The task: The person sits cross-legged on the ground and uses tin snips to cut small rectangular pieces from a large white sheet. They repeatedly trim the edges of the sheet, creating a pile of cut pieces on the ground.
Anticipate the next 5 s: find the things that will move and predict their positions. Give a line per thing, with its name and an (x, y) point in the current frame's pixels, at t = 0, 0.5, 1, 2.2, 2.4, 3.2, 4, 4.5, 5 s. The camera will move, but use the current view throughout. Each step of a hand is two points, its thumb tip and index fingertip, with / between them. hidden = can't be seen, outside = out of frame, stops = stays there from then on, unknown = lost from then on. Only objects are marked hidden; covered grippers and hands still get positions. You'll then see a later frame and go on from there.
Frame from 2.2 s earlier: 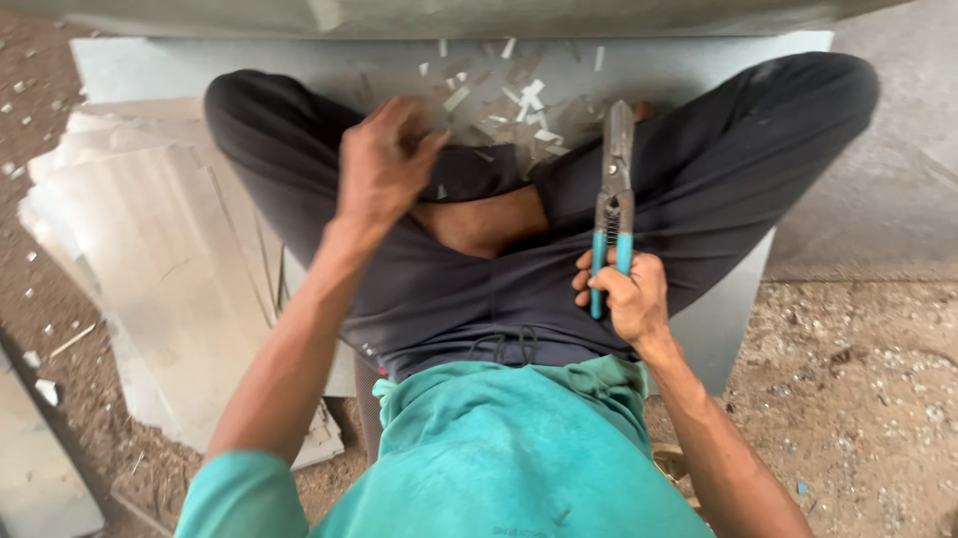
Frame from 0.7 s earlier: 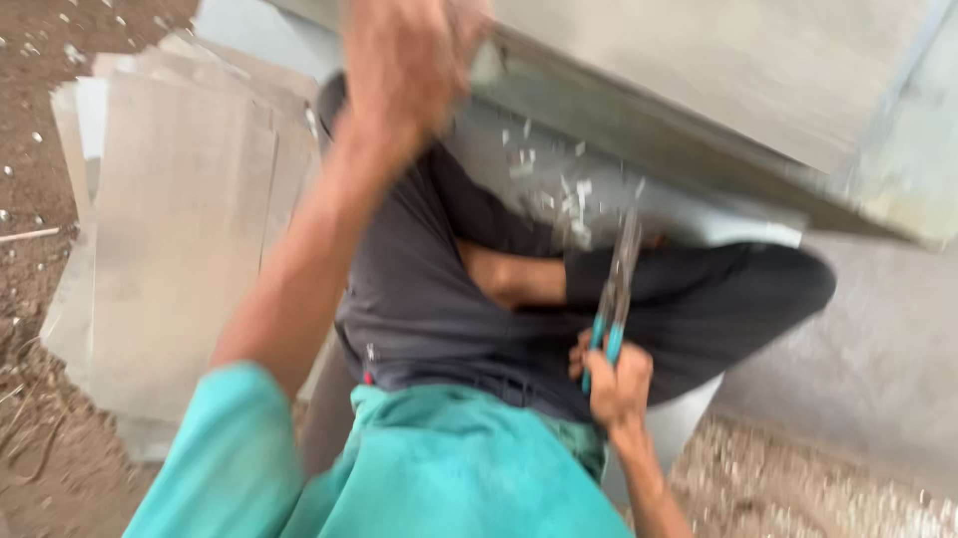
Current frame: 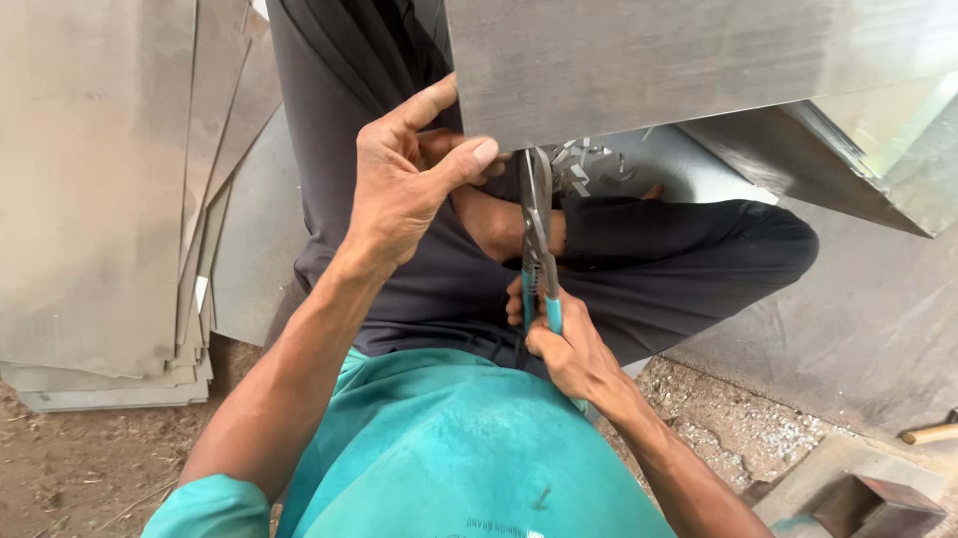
tin snips with teal handles: (539, 247) (532, 238) (620, 296) (637, 305) (635, 296) (578, 297) (644, 265) (608, 326) (552, 263)
large grey metal sheet: (674, 63) (645, 85) (541, 123) (571, 129) (580, 139) (547, 96) (616, 99) (585, 112) (697, 139)
left hand: (485, 146)/(470, 75) (490, 72)/(470, 111) (638, 209)/(630, 198) (635, 186)/(621, 177) (672, 228)/(660, 216) (536, 118)/(515, 102) (598, 210)/(581, 189) (581, 192)/(564, 168) (524, 181)/(514, 163)
right hand: (538, 335)/(516, 294) (531, 311)/(526, 305) (579, 373)/(572, 309) (583, 368)/(573, 337) (584, 359)/(576, 330) (585, 371)/(562, 323) (675, 333)/(665, 320) (616, 405)/(598, 370) (564, 358)/(541, 312)

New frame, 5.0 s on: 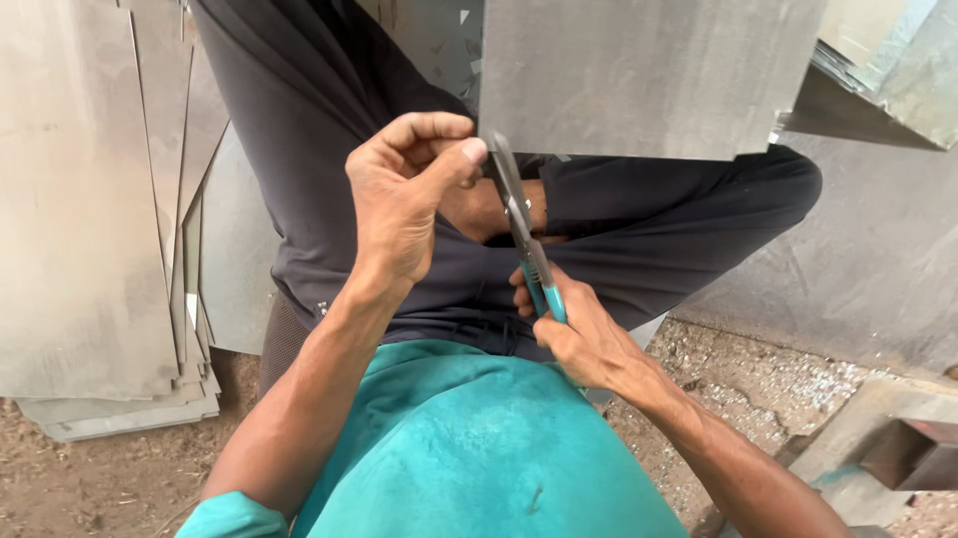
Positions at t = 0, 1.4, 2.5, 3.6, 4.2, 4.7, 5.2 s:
tin snips with teal handles: (524, 232) (574, 201) (631, 285) (619, 223) (651, 263) (631, 242) (582, 285)
large grey metal sheet: (644, 75) (728, 3) (651, 65) (647, 99) (570, 78) (507, 85) (527, 79)
left hand: (471, 148)/(459, 131) (472, 125)/(462, 106) (640, 113)/(597, 176) (531, 158)/(521, 104) (611, 113)/(604, 148) (661, 146)/(656, 134) (510, 81)/(483, 89)
right hand: (545, 328)/(520, 284) (620, 282)/(583, 243) (633, 343)/(615, 340) (658, 290)/(640, 274) (623, 336)/(608, 297) (602, 320)/(591, 304) (589, 351)/(564, 303)

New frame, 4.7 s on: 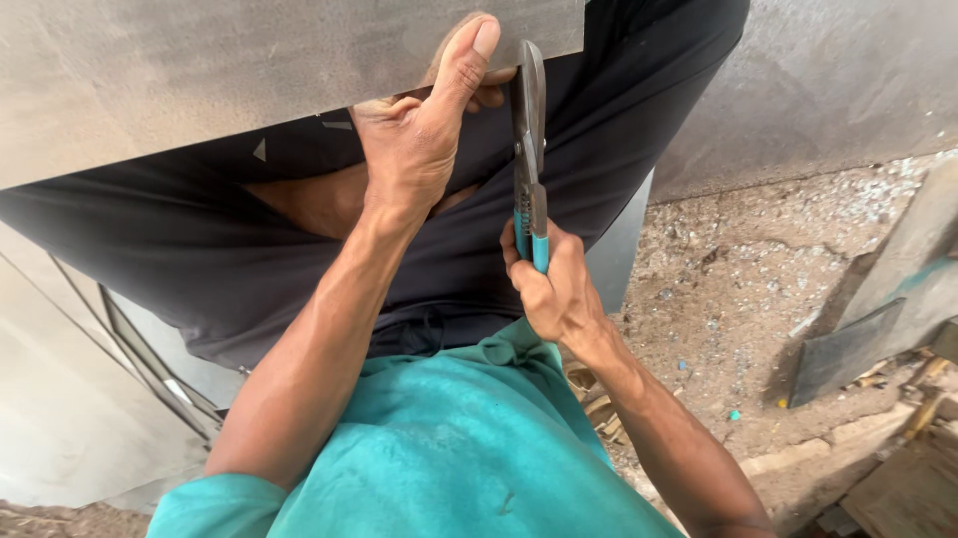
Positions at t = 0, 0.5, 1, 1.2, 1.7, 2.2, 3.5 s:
tin snips with teal handles: (528, 164) (486, 240) (362, 171) (371, 171) (467, 188) (531, 173) (518, 167)
large grey metal sheet: (254, 72) (244, 68) (215, 43) (216, 42) (214, 40) (271, 6) outside
left hand: (482, 52)/(482, 32) (220, 84)/(215, 100) (226, 167)/(142, 90) (234, 170)/(145, 87) (180, 113)/(190, 106) (525, 78)/(518, 52) outside
right hand: (524, 267)/(514, 249) (511, 312)/(481, 263) (438, 279)/(385, 210) (441, 263)/(413, 227) (492, 267)/(473, 245) (501, 271)/(487, 212) (531, 240)/(526, 231)

